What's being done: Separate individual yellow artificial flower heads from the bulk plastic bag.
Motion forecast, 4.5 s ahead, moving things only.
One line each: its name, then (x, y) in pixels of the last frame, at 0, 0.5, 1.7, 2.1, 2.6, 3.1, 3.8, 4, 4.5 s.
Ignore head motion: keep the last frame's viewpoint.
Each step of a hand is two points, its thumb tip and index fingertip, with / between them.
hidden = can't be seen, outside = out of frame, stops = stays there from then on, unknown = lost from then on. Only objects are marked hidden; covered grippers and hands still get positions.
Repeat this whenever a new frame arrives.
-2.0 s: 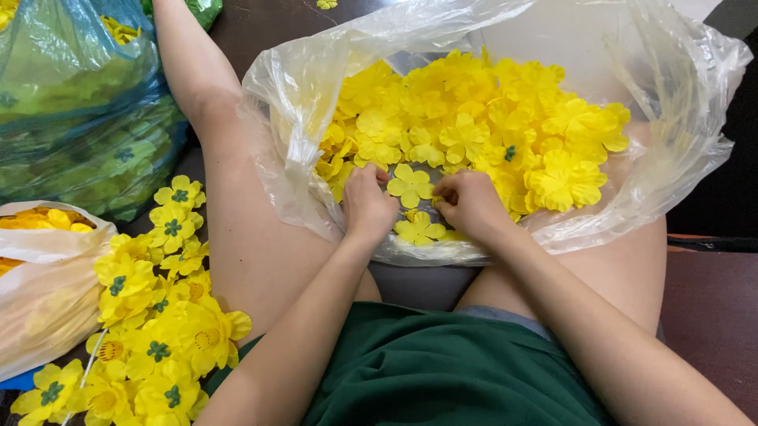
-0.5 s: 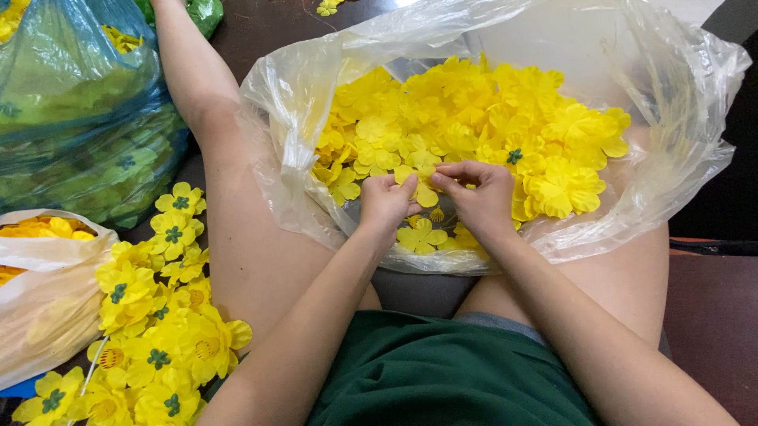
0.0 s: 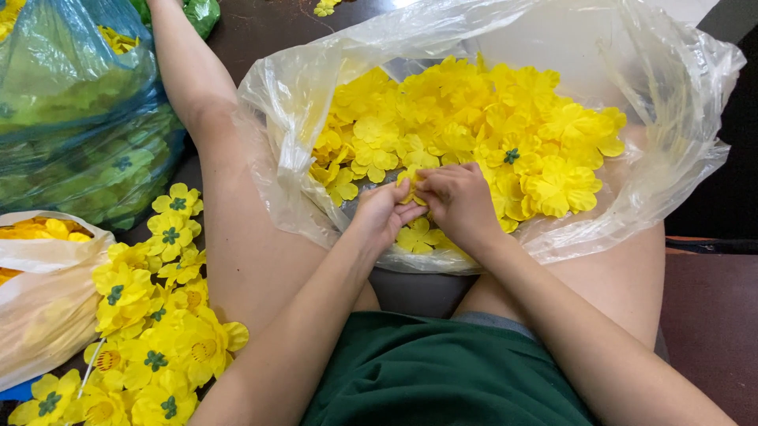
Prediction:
yellow artificial flower head: (412, 185) (454, 178) (429, 180) (429, 183) (427, 184) (432, 180) (437, 175) (444, 176) (463, 174)
left hand: (407, 179)/(409, 181) (451, 153)/(451, 165) (424, 168)/(422, 167) (425, 170)/(421, 170) (428, 171)/(423, 168) (428, 169)/(425, 168) (409, 150)/(417, 148) (417, 150)/(427, 155) (414, 221)/(415, 209)
right hand: (420, 192)/(417, 192) (460, 185)/(471, 168) (447, 194)/(423, 193) (448, 188)/(434, 191) (440, 190)/(434, 193) (440, 189)/(438, 191) (446, 189)/(459, 185) (448, 185)/(463, 183) (465, 175)/(465, 160)

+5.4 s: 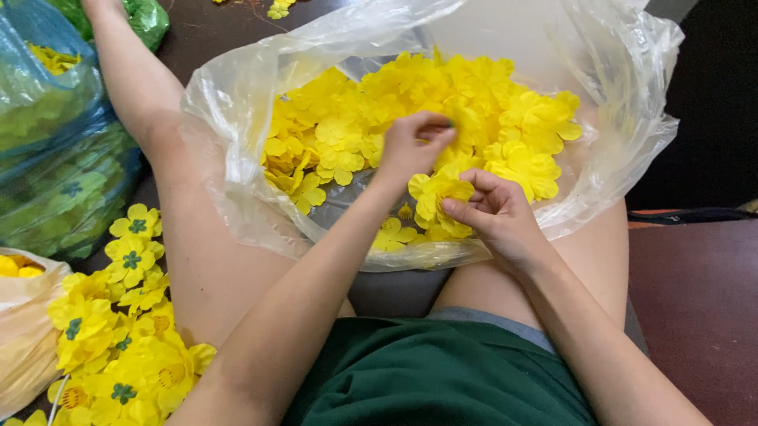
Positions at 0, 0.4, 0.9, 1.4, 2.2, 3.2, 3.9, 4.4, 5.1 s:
yellow artificial flower head: (439, 196) (389, 163) (394, 186) (420, 183) (397, 187) (411, 168) (409, 174) (416, 175) (373, 233)
left hand: (452, 136)/(449, 122) (385, 170)/(387, 155) (390, 192)/(393, 181) (406, 187)/(410, 170) (394, 195)/(388, 183) (397, 172)/(396, 154) (385, 182)/(385, 172) (392, 193)/(384, 168) (352, 203)/(357, 199)
right hand: (445, 205)/(445, 186) (404, 175)/(392, 153) (404, 181)/(403, 189) (435, 202)/(435, 192) (408, 191)/(401, 187) (406, 170)/(405, 169) (399, 172)/(405, 171) (406, 175)/(409, 161) (345, 212)/(347, 185)

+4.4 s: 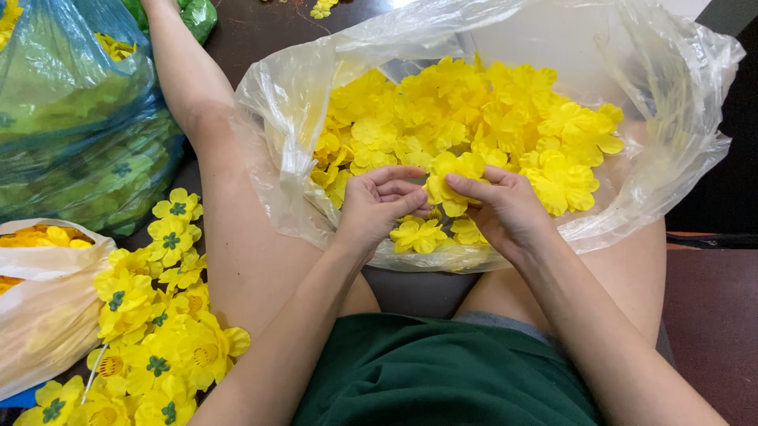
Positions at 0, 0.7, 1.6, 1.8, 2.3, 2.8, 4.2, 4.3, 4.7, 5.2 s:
yellow artificial flower head: (455, 181) (411, 236) (417, 236) (417, 220) (450, 188) (473, 171) (437, 193) stops
small green plastic calyx: hidden hidden hidden hidden hidden hidden hidden (420, 165) (428, 179) (437, 177)
left hand: (430, 197)/(424, 172) (386, 205)/(391, 201) (357, 203)/(357, 192) (352, 196)/(346, 184) (380, 162)/(356, 151) (408, 191)/(397, 171) (406, 145)/(400, 133) (421, 166)/(413, 155) (428, 183)/(430, 165) (431, 183)/(436, 164)
right hand: (446, 180)/(448, 167) (385, 212)/(388, 186) (417, 254)/(400, 230) (420, 224)/(414, 224) (460, 178)/(450, 185) (476, 167)/(473, 155) (448, 203)/(443, 182) (447, 200)/(437, 184) (450, 192)/(437, 193) (451, 195)/(441, 186)

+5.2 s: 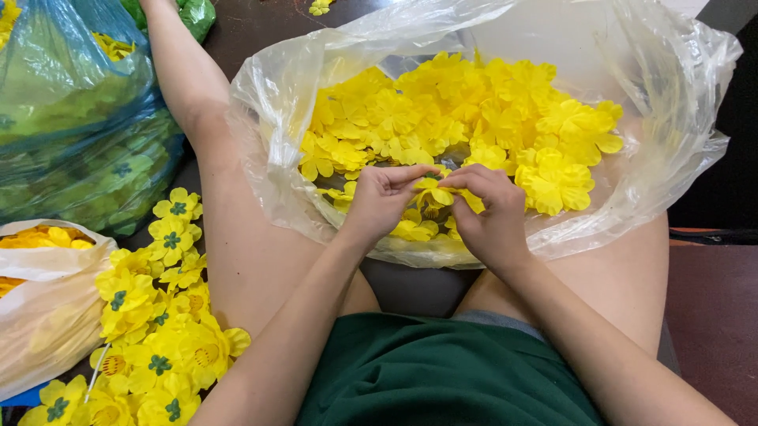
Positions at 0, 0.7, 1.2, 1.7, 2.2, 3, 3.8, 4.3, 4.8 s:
yellow artificial flower head: (432, 192) (448, 175) (438, 172) (443, 181) (444, 171) (439, 177) (435, 184) (447, 169) (259, 353)
small green plastic calyx: (434, 175) hidden hidden hidden hidden hidden hidden hidden (259, 347)
left hand: (428, 180)/(433, 162) (435, 179)/(439, 155) (430, 194)/(433, 172) (440, 194)/(435, 203) (438, 180)/(435, 179) (435, 190)/(443, 190) (426, 190)/(437, 195) (385, 144)/(403, 165) (400, 186)/(398, 194)
right hand: (447, 193)/(438, 184) (450, 174)/(458, 172) (429, 174)/(444, 154) (457, 194)/(448, 172) (458, 179)/(454, 171) (460, 190)/(443, 168) (440, 187)/(431, 177) (439, 166)/(436, 155) (359, 235)/(330, 209)

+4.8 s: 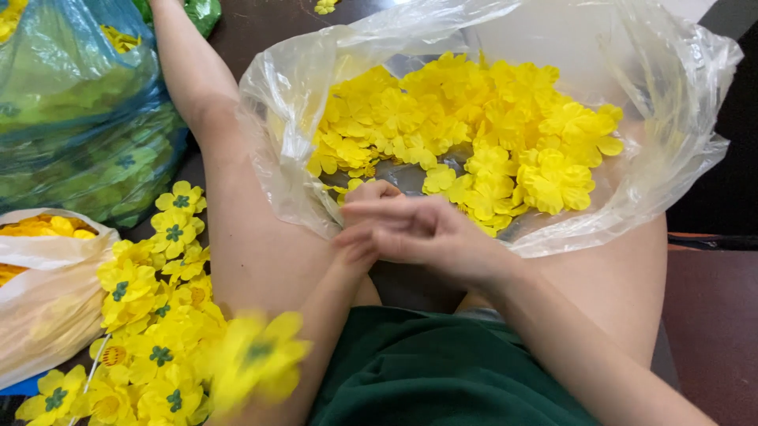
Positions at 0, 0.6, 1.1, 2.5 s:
yellow artificial flower head: (258, 357) (130, 387) stops
small green plastic calyx: (258, 351) (130, 387) stops
yellow fabric petal layer: hidden hidden (502, 158) (441, 156)
left hand: (404, 190)/(402, 198) (359, 223)/(339, 189) (377, 204)/(383, 195) (435, 158)/(418, 151)
right hand: (368, 244)/(337, 215) (377, 179)/(369, 175) (508, 156)/(518, 141) (445, 177)/(450, 162)

